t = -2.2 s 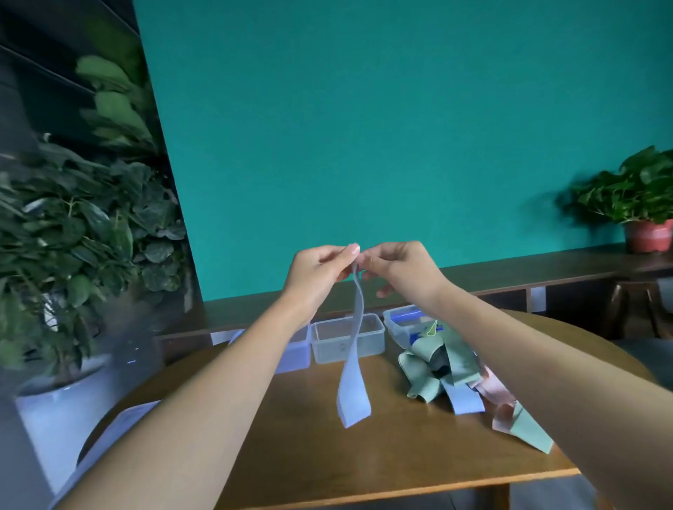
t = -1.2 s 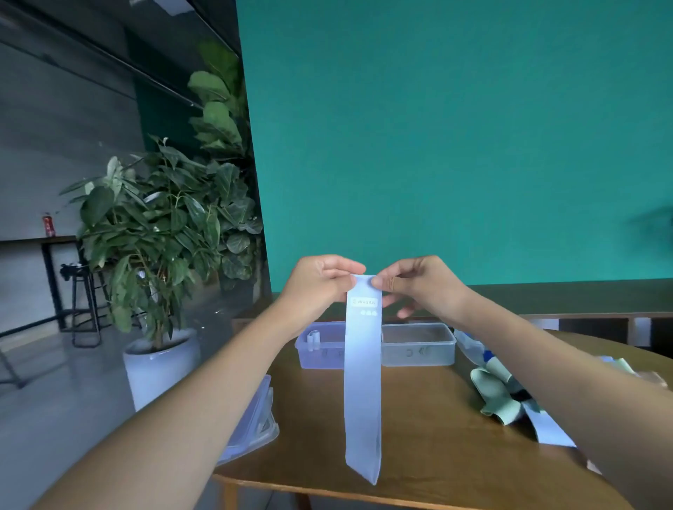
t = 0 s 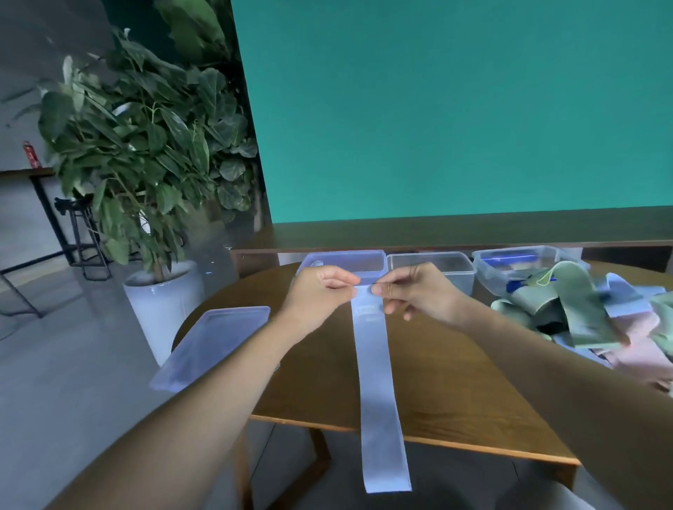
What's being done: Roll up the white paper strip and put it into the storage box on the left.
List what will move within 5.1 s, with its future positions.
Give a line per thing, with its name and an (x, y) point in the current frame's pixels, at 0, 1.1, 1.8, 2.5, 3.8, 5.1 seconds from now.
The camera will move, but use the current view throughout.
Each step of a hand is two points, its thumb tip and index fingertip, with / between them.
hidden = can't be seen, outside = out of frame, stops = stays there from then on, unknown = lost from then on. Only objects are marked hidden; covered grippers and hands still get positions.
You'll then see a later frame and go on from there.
pale bluish-white paper strip: (376, 387) (364, 358) (360, 348) (356, 342) stops
left hand: (355, 290)/(358, 281) (345, 291)/(345, 286) (339, 310)/(339, 302) (364, 397)/(363, 393) (353, 388)/(359, 388) (357, 379)/(350, 380)
right hand: (372, 288)/(373, 291) (361, 291)/(364, 295) (373, 317)/(374, 321) (375, 403)/(370, 395) (373, 391)/(367, 390) (373, 382)/(386, 385)

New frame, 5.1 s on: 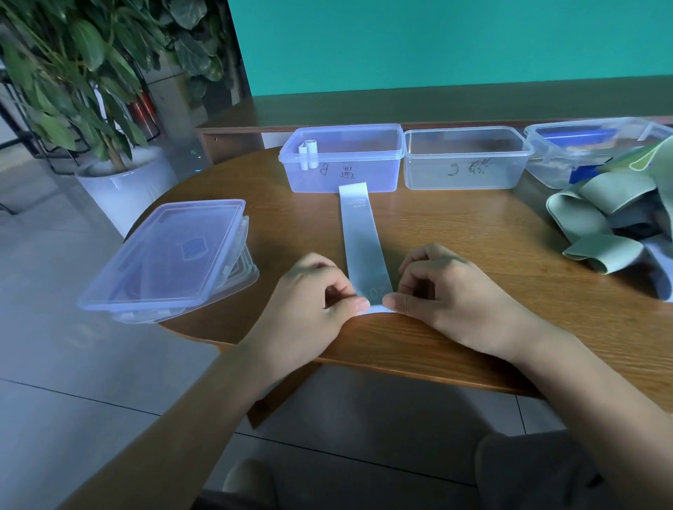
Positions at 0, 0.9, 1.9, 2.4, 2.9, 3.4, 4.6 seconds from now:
left hand: (363, 297)/(353, 298) (367, 297)/(368, 302) (364, 289)/(368, 291) (371, 291)/(366, 290) (365, 278)/(361, 289) (370, 285)/(365, 281) (370, 292)/(366, 288)
right hand: (386, 302)/(405, 306) (383, 312)/(378, 305) (382, 297)/(375, 296) (380, 288)/(378, 291) (381, 290)/(376, 284) (382, 281)/(371, 280) (386, 293)/(378, 281)

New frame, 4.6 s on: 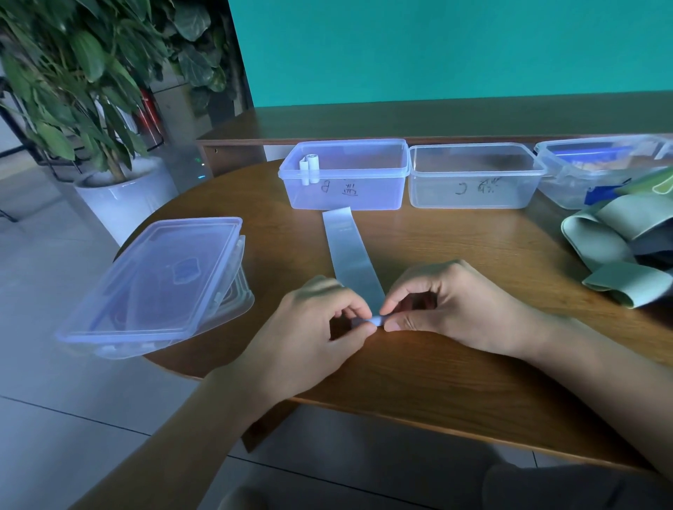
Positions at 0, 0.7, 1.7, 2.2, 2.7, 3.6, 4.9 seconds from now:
pale bluish-white paper strip: (354, 271) (355, 268) (354, 264) (360, 275) (357, 273) (357, 265) (355, 254)
left hand: (373, 326)/(369, 320) (367, 313)/(366, 309) (360, 301)/(360, 294) (365, 313)/(364, 304) (366, 310)/(364, 295) (356, 291)/(358, 284) (352, 276)/(357, 261)
right hand: (391, 327)/(383, 313) (386, 307)/(374, 303) (382, 304)/(369, 292) (385, 314)/(372, 300) (383, 306)/(370, 298) (379, 294)/(367, 281) (373, 278)/(362, 264)

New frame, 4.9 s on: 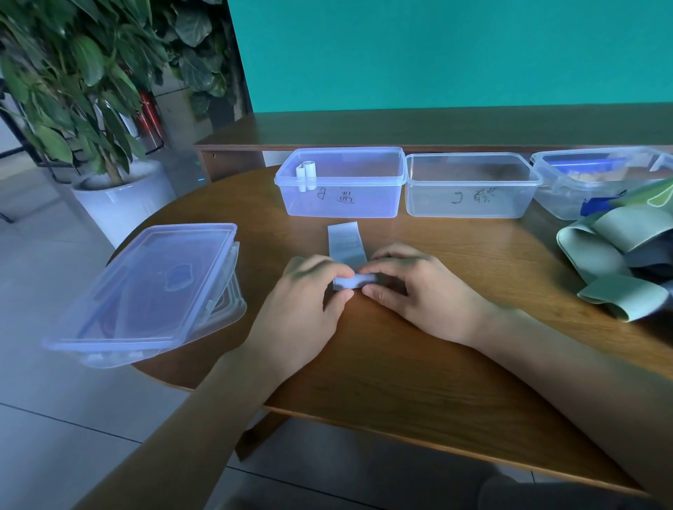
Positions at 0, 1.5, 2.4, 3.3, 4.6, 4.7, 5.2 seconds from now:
pale bluish-white paper strip: (349, 263) (348, 253) (352, 282) (351, 274) (358, 281) (359, 280) (358, 270)
left hand: (346, 285)/(352, 270) (341, 263)/(344, 249) (341, 293)/(347, 280) (346, 282)/(349, 263) (353, 288)/(355, 272) (351, 286)/(355, 270) (347, 280)/(353, 255)
right hand: (368, 287)/(356, 272) (363, 267)/(347, 251) (369, 289)/(364, 282) (366, 283)/(357, 266) (373, 285)/(363, 266) (373, 283)/(364, 265) (369, 277)/(361, 259)

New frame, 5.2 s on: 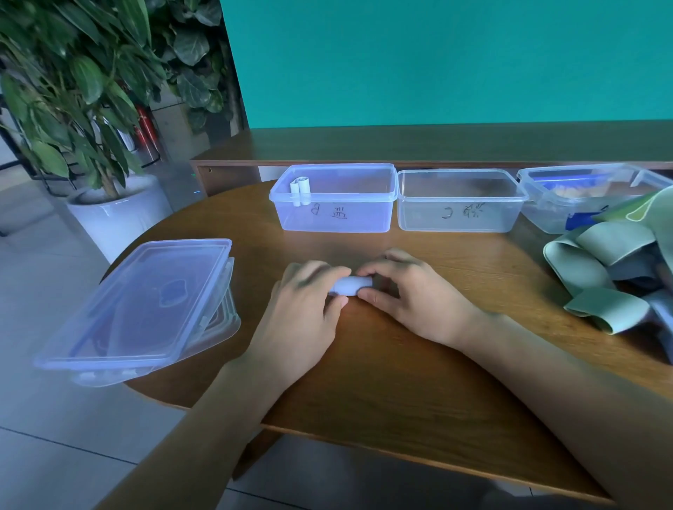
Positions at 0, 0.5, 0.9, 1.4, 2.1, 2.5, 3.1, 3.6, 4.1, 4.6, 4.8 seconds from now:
pale bluish-white paper strip: (351, 285) (347, 276) (347, 274) (344, 266) (345, 242) (327, 240) (320, 215) (318, 158) (326, 181) (316, 189) (315, 188)
left hand: (340, 295)/(346, 270) (345, 285)/(349, 265) (340, 279)/(344, 257) (339, 273)/(338, 259) (327, 237)/(337, 229) (312, 242)/(318, 231) (305, 218)/(300, 206) (290, 152)/(285, 156) (299, 185)/(292, 182) (300, 191)/(292, 180) (301, 190)/(293, 179)
right hand: (362, 292)/(354, 274) (363, 278)/(351, 262) (358, 279)/(348, 263) (357, 275)/(352, 247) (362, 233)/(360, 232) (342, 234)/(337, 227) (339, 211)/(334, 202) (333, 154)/(327, 153) (329, 178)/(333, 167) (317, 183)/(318, 177) (316, 185)/(320, 177)

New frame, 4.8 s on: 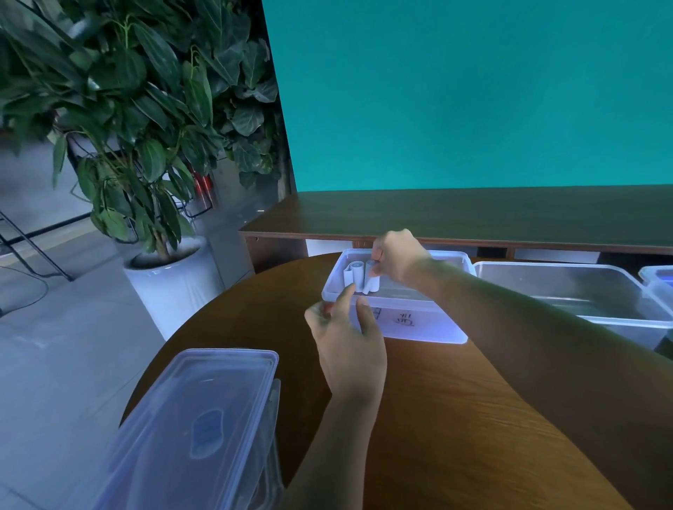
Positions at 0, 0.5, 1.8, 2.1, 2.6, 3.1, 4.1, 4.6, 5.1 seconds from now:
pale bluish-white paper strip: (371, 277) (366, 276) (397, 305) (397, 305) (397, 305) (397, 305) (392, 249) (481, 421) (458, 469)
left hand: (361, 296)/(351, 278) (365, 297)/(351, 279) (574, 416)/(547, 379) outside/(651, 438) (559, 405)/(544, 377) (375, 271)/(375, 260) (346, 245)/(349, 237) (431, 388)/(438, 411) (428, 458)/(425, 432)
right hand: (372, 273)/(376, 262) (375, 269)/(379, 269) (656, 459)/(653, 456) outside (647, 454)/(638, 446) (425, 264)/(418, 272) (390, 243)/(398, 243) (451, 411)/(462, 384) (451, 489)/(449, 425)

